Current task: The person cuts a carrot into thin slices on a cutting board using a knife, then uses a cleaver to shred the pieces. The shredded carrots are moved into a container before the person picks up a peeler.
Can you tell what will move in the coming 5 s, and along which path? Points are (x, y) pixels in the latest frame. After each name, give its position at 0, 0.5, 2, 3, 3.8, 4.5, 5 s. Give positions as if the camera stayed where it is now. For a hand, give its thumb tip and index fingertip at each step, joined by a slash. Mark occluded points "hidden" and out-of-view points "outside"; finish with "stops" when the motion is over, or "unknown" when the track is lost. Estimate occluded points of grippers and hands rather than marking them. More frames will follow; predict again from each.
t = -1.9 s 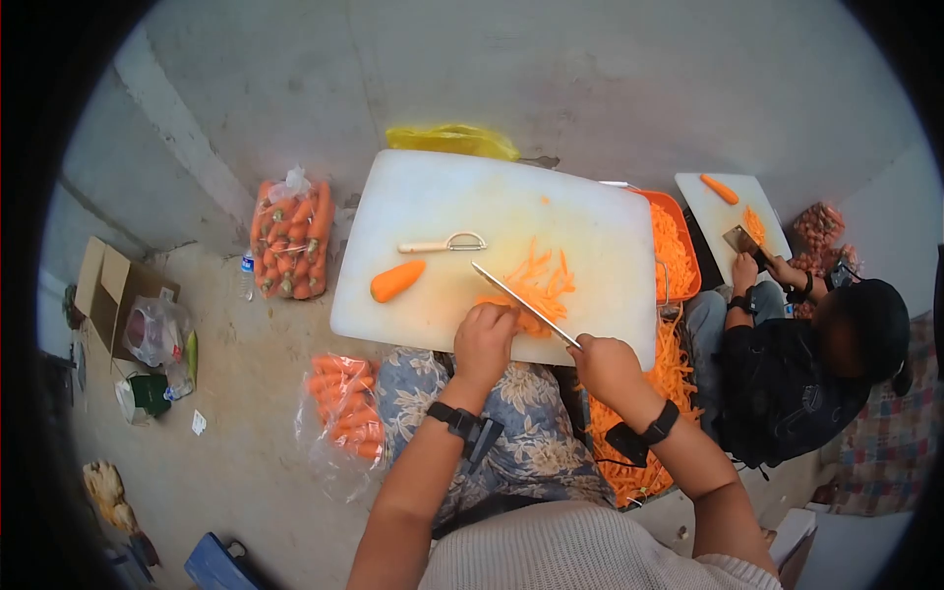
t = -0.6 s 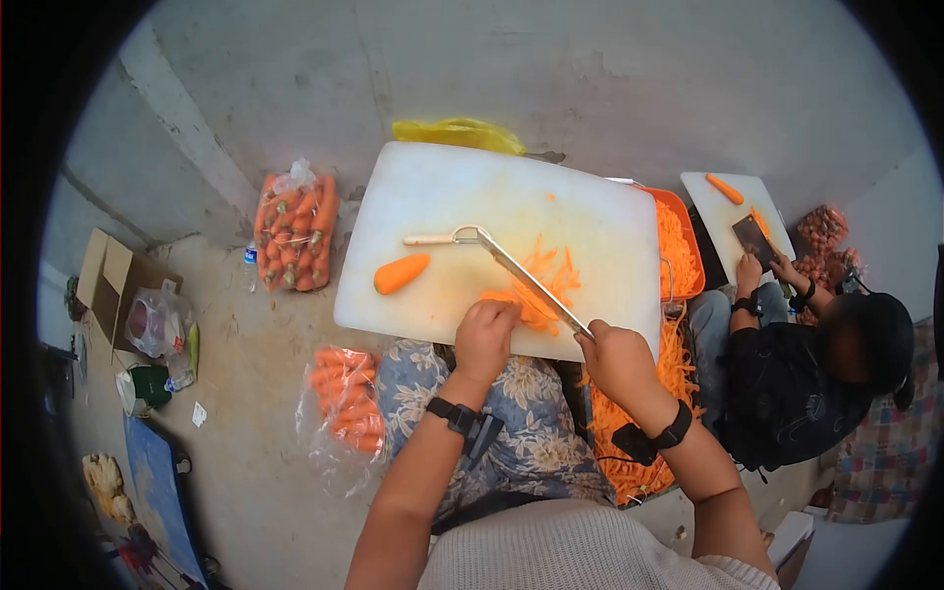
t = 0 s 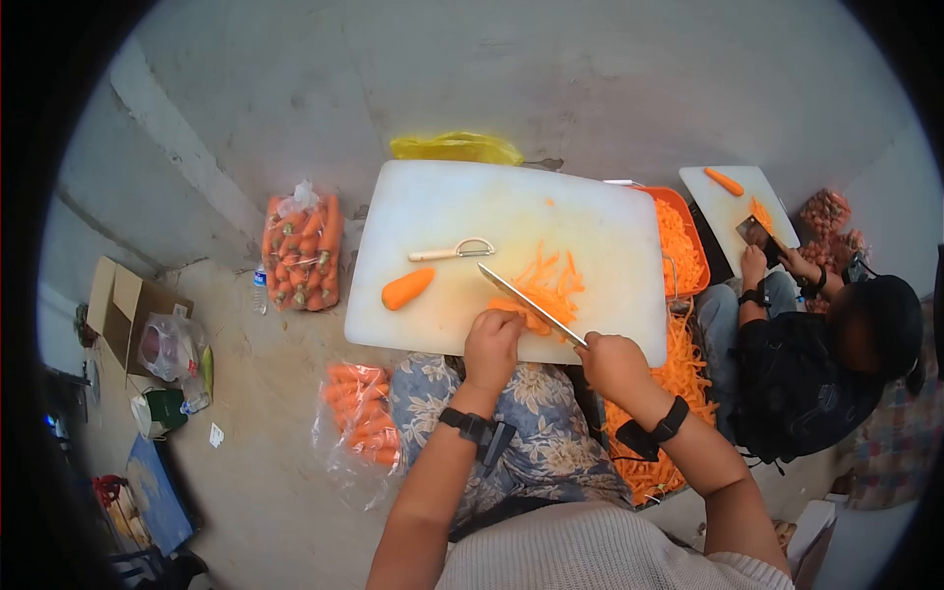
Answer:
steel cleaver: (537, 310) (541, 299) (535, 303) (534, 289) stops

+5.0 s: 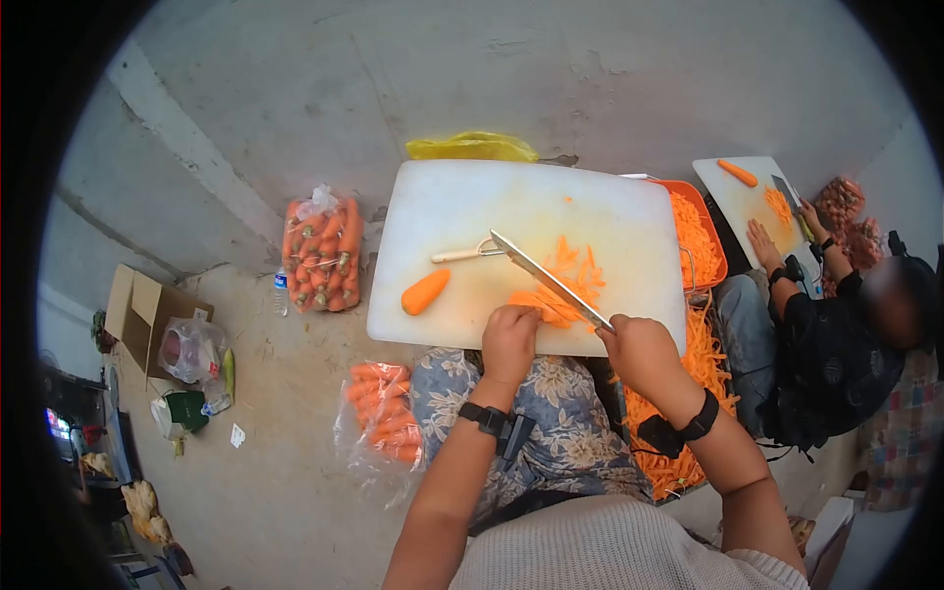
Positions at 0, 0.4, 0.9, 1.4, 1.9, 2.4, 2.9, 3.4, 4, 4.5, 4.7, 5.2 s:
steel cleaver: (555, 285) (553, 283) (552, 292) (547, 305) (543, 302) (550, 291) (544, 293) (545, 306) stops
right hand: (600, 337)/(614, 342) (600, 337)/(614, 342) (597, 344)/(611, 350) (590, 346)/(604, 353) (588, 341)/(604, 349) (596, 341)/(611, 348) (589, 343)/(607, 351) (587, 352)/(600, 357) (589, 345)/(605, 352) (592, 352)/(606, 361) stops

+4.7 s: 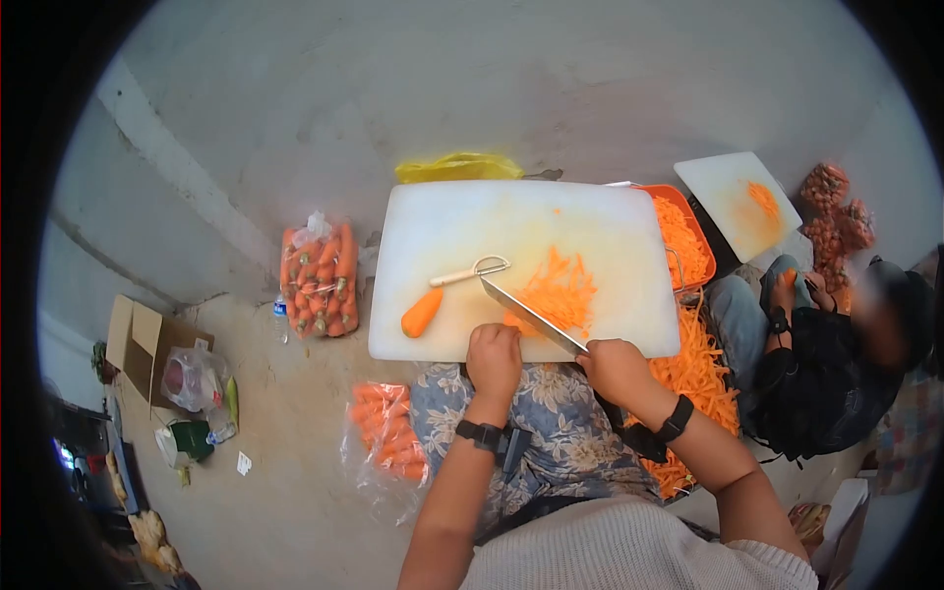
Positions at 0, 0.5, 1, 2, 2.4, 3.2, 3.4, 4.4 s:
steel cleaver: (537, 320) (538, 313) (531, 316) (539, 312) (538, 322) (546, 323) (535, 347) (611, 260)
left hand: (518, 331)/(515, 329) (518, 335)/(515, 330) (517, 336)/(515, 331) (515, 338)/(515, 332) (507, 337)/(504, 332) (475, 335)/(474, 324) (457, 327)/(454, 325) (467, 328)/(459, 326)
right hand: (579, 357)/(594, 362) (585, 355)/(598, 358) (579, 360)/(593, 363) (584, 354)/(597, 358) (581, 362)/(593, 365) (586, 362)/(601, 365) (577, 378)/(592, 375) (633, 292)/(650, 302)

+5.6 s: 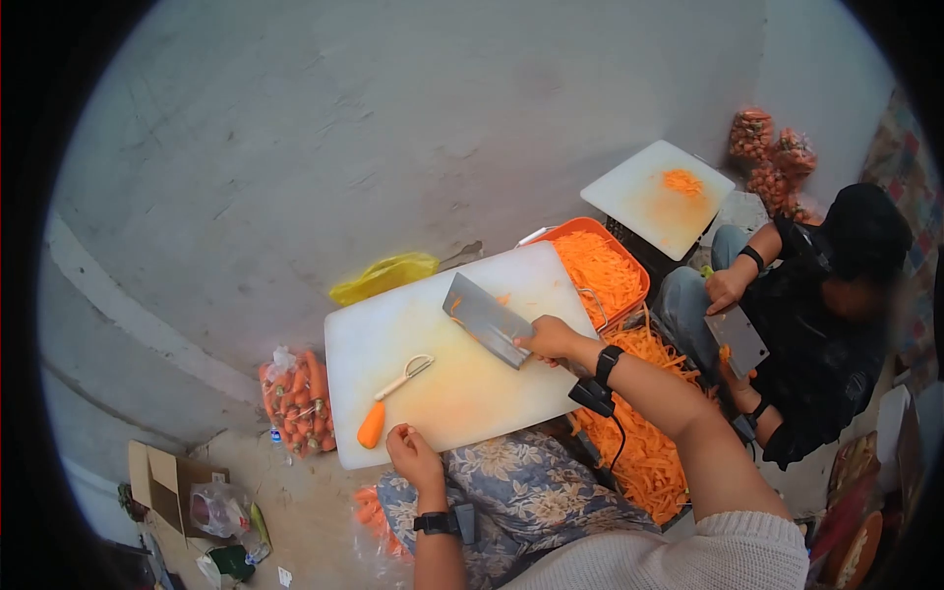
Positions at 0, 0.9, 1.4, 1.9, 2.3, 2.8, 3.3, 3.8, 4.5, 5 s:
steel cleaver: (490, 322) (576, 264) (532, 327) (529, 329) (479, 346) (448, 387) (466, 397) (471, 401) (456, 394) (490, 418)
peeled tapered carrot: (372, 425) (372, 425) (369, 422) (464, 405) (462, 403) (461, 403) (460, 404) (466, 403) (476, 401) (482, 398)
left hand: (410, 430)/(405, 427) (416, 430)/(406, 424) (374, 432)/(354, 424) (463, 419)/(451, 396) (460, 419)/(450, 406) (462, 417)/(452, 405) (461, 416)/(450, 404) (461, 419)/(452, 402) (476, 419)/(474, 404) (474, 427)/(474, 412)
right hand: (512, 343)/(530, 350) (587, 294)/(596, 305) (546, 354)/(556, 364) (544, 357)/(556, 366) (525, 377)/(542, 373) (509, 402)/(522, 401) (516, 413)/(529, 409) (536, 414)/(538, 410) (522, 405)/(519, 397) (557, 417)/(544, 401)

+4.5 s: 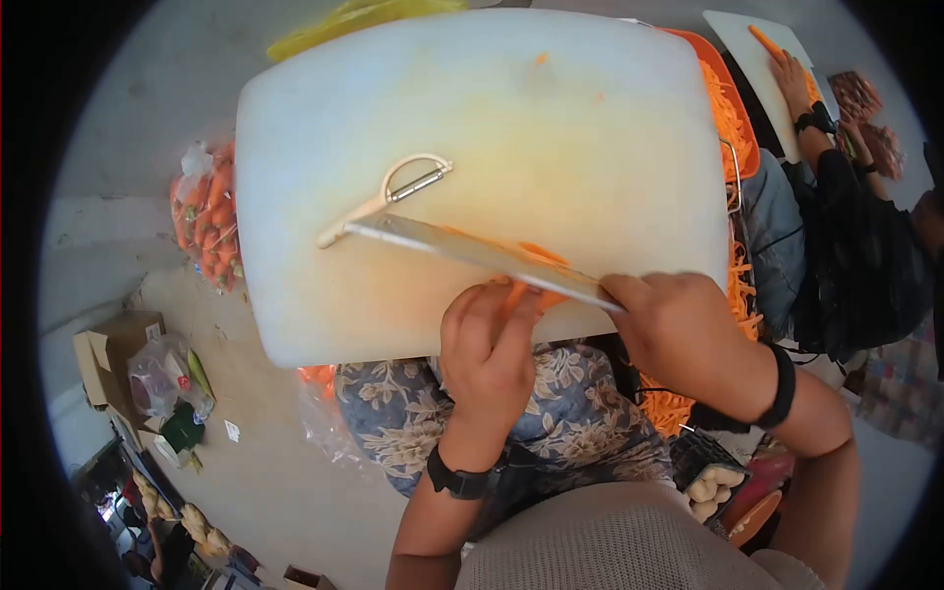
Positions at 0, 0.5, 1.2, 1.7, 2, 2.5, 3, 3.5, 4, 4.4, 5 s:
steel cleaver: (490, 260) (540, 311) (544, 323) (478, 282) (530, 321) (477, 281) (547, 326) (487, 281) (550, 326) (475, 277) (550, 327)
peeled tapered carrot: (528, 282) (536, 274) (531, 272) (530, 262) (534, 269) (537, 261) (534, 269) (537, 265) (533, 270) (523, 256) (525, 268)
left hand: (523, 319)/(530, 295) (514, 330)/(523, 306) (507, 332)/(520, 303) (513, 331)/(522, 305) (509, 330)/(518, 301) (511, 324)/(517, 309) (508, 320)/(510, 295) (510, 318)/(516, 299) (500, 316)/(504, 292) (518, 315)/(512, 300) (505, 319)/(505, 296)
right hand: (623, 323)/(623, 307) (669, 362)/(658, 326) (683, 385)/(670, 339) (617, 333)/(621, 322) (679, 384)/(661, 333) (612, 332)/(618, 321) (688, 384)/(675, 343) (621, 338)/(624, 328) (683, 389)/(677, 360) (608, 329)/(611, 320) (680, 395)/(680, 387)

